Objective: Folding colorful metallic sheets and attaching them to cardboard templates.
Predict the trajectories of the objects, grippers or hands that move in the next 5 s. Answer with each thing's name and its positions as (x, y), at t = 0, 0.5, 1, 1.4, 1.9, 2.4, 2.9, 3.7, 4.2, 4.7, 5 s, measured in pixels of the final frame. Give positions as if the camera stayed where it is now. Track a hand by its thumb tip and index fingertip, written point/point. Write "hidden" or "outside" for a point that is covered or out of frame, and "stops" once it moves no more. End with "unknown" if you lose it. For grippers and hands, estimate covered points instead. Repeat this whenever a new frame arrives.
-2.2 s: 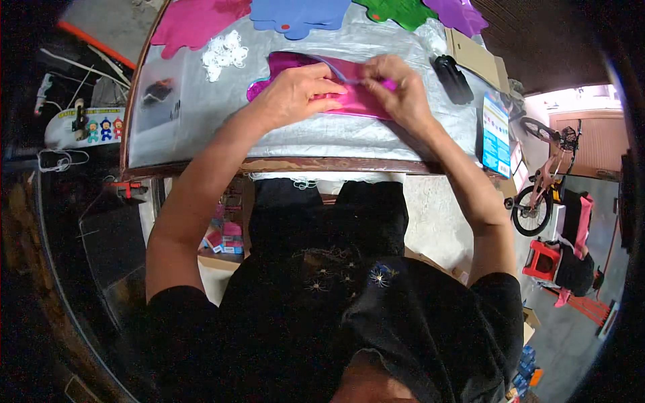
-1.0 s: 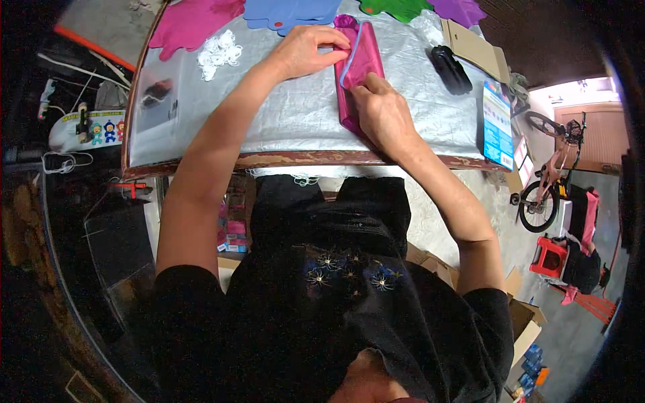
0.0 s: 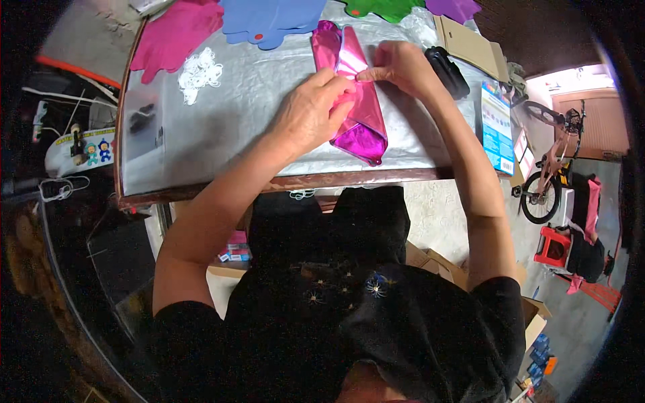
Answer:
pink metallic foil sheet bundle: (353, 93) (352, 91) (351, 93) (345, 97) (344, 96) (347, 94) (353, 95) (350, 97) (348, 99) (341, 106) (339, 101)
left hand: (350, 103)/(347, 94) (349, 107)/(348, 96) (346, 110)/(346, 99) (337, 85)/(341, 75) (331, 62)/(337, 44) (340, 102)/(338, 94) (343, 102)/(341, 95) (334, 98)/(335, 92) (306, 103)/(309, 101) (306, 119)/(313, 112) (308, 130)/(307, 118)
right hand: (362, 75)/(383, 64) (323, 41)/(356, 25) (368, 39)/(376, 38) (353, 85)/(350, 55) (352, 85)/(349, 56) (351, 86)/(355, 56) (357, 41)/(379, 11) (381, 100)/(363, 85) (384, 102)/(362, 87) (376, 113)/(365, 100) (367, 117)/(364, 104)

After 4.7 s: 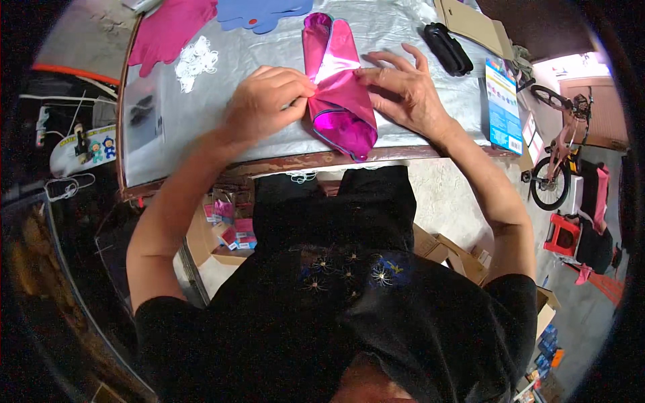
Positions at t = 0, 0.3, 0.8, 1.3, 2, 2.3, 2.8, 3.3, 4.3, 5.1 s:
pink metallic foil sheet bundle: (339, 86) (336, 80) (330, 53) (326, 53) (336, 57) (329, 69) (327, 80) (315, 102) (316, 115) (328, 108)
left hand: (303, 100)/(310, 93) (306, 111)/(305, 99) (315, 78)/(300, 73) (313, 58)/(287, 65) (313, 48)/(321, 55) (306, 62)/(318, 72) (293, 71)/(308, 67) (323, 97)/(312, 74) (327, 110)/(319, 84) (343, 103)/(329, 79)
right hand: (376, 92)/(363, 78) (367, 96)/(362, 83) (358, 79)/(364, 79) (349, 79)/(359, 79) (363, 90)/(368, 94) (361, 107)/(360, 109) (363, 117)/(363, 117) (353, 116)/(353, 114) (347, 99)/(339, 101) (365, 99)/(361, 99)

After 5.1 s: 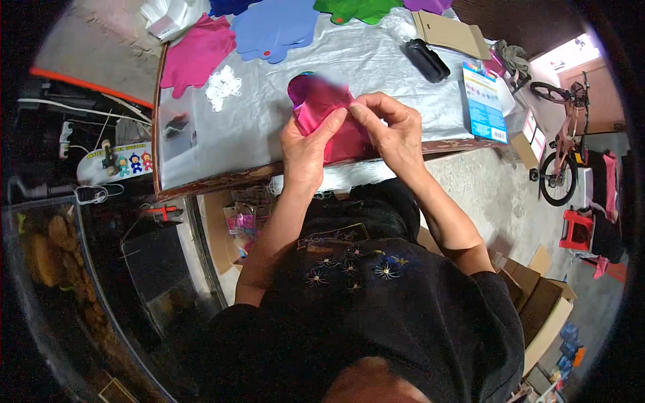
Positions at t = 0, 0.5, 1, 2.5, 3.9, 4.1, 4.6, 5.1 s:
pink metallic foil sheet bundle: (330, 118) (332, 123) (330, 122) (323, 127) (338, 135) (337, 130) (349, 102) (347, 99)
left hand: (340, 113)/(329, 96) (333, 101)/(327, 92) (316, 91)/(311, 86) (318, 103)/(316, 100) (337, 103)/(329, 101) (340, 106)/(331, 95) (327, 112)/(315, 101) (320, 104)/(315, 93)
right hand: (356, 109)/(354, 110) (353, 110)/(350, 113) (365, 141)/(363, 142) (344, 118)/(343, 119) (353, 119)/(352, 119) (353, 113)/(352, 110) (377, 94)/(372, 91) (375, 88)/(374, 84)

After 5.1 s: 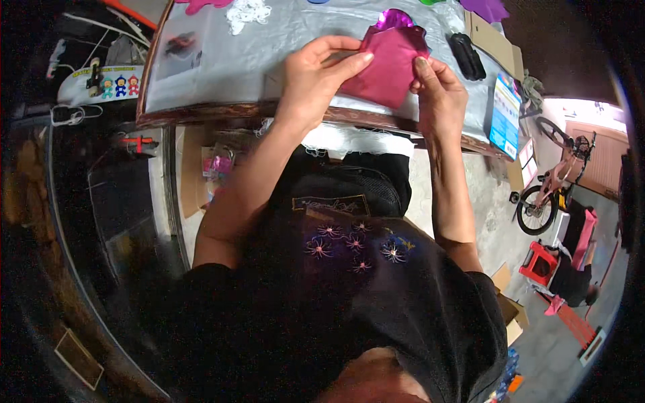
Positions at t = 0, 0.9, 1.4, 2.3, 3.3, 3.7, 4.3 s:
pink metallic foil sheet bundle: (388, 62) (387, 70) (392, 75) (437, 52) (436, 57) (437, 60) (418, 62)
left hand: (362, 56)/(357, 44) (366, 53)/(366, 38) (378, 58)/(376, 55) (382, 77)/(378, 65) (369, 77)/(368, 63) (378, 84)/(380, 67) (369, 79)/(362, 46)
right hand: (419, 62)/(417, 58) (421, 70)/(416, 65) (418, 67)/(411, 65) (470, 70)/(460, 62) (475, 74)/(468, 79) (477, 79)/(470, 80) (456, 67)/(450, 58)

